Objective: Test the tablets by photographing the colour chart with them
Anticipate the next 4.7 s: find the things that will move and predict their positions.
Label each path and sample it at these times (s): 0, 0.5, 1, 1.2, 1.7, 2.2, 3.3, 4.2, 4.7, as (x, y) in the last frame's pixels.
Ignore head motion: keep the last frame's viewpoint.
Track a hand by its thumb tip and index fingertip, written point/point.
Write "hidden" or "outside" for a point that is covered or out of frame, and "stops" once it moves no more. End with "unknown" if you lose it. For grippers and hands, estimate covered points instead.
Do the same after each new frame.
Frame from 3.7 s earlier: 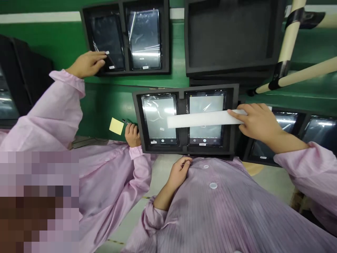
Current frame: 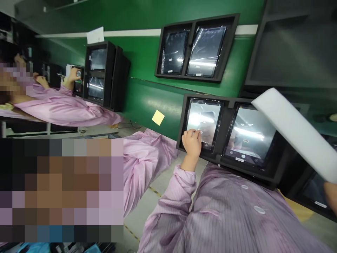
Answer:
white foam strip: hidden hidden (289, 150) (284, 146) (272, 145) (260, 143) (265, 137) (260, 141) (302, 172)
black tablet in plastic film: (250, 137) (250, 137) (250, 137) (250, 137) (250, 137) (250, 137) (250, 137) (250, 137) (258, 138)
left hand: (184, 135)/(187, 135) (182, 134)/(184, 133) (181, 135)/(184, 138) (178, 123)/(181, 124) (186, 67)/(182, 65) (188, 69)/(181, 63) (185, 159)/(184, 160) (209, 150)/(203, 138) unknown

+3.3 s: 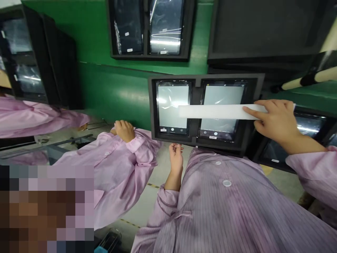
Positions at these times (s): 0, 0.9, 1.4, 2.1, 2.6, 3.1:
white foam strip: (232, 112) (228, 117) (259, 138) (279, 132) (270, 127) (258, 124)
black tablet in plastic film: (221, 112) (221, 112) (222, 110) (226, 105) (205, 101) (191, 102)
left hand: (165, 145)/(165, 147) (186, 133)/(180, 122) unknown
right hand: (241, 118)/(231, 112) (239, 128)/(228, 118) (259, 163)/(255, 149) (279, 163)/(302, 157) (277, 162)/(295, 156) (263, 159)/(268, 147)

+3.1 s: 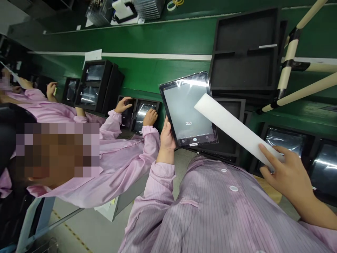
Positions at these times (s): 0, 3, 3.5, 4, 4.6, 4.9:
white foam strip: (238, 131) (249, 161) (251, 156) (252, 150) (222, 143) (223, 144)
black tablet in plastic film: (189, 111) (132, 119) stops
left hand: (156, 121)/(157, 115) (139, 129)/(138, 126) (152, 137)/(151, 135) (158, 141)/(157, 138) (174, 155)/(174, 146) (176, 156)/(175, 147)
right hand: (249, 161)/(245, 146) (234, 146)/(235, 142) unknown

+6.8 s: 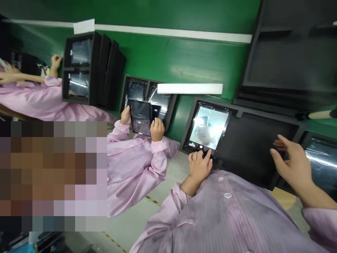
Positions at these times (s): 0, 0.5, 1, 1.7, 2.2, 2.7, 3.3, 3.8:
black tablet in plastic film: (321, 162) (321, 162) (321, 162) (321, 162) (321, 162) (328, 179) outside outside
left hand: (196, 162)/(197, 153) (168, 141)/(165, 138) (171, 137)/(166, 134) (247, 173)/(244, 163) (265, 167)/(264, 159) (273, 159)/(265, 153) (293, 185)/(277, 163) (287, 194)/(280, 178)

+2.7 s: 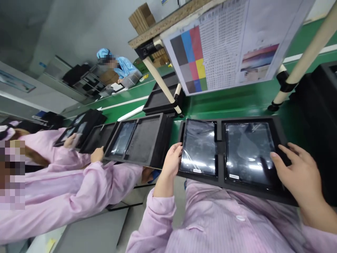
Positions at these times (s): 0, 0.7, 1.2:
black tablet in plastic film: (200, 148) (194, 147) (201, 167)
left hand: (169, 147)/(170, 146) (159, 155)/(159, 145) (163, 169)/(165, 158)
right hand: (260, 155)/(261, 150) (203, 162)/(200, 141) (207, 161)/(218, 137)

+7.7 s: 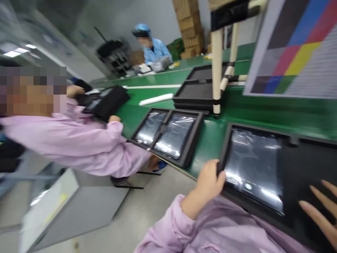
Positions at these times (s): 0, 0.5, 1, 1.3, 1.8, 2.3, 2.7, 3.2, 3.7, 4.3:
black tablet in plastic film: (255, 169) (255, 169) (307, 155) outside outside outside (313, 181) outside (321, 180) (303, 183)
left hand: (210, 176)/(207, 168) (215, 174)/(210, 160) (255, 194)/(210, 141) (256, 186)/(219, 145) (262, 189)/(222, 151) (276, 201)/(216, 147) (217, 161)/(211, 139) (228, 175)/(222, 155) (233, 179)/(227, 156) (224, 173)/(219, 155)

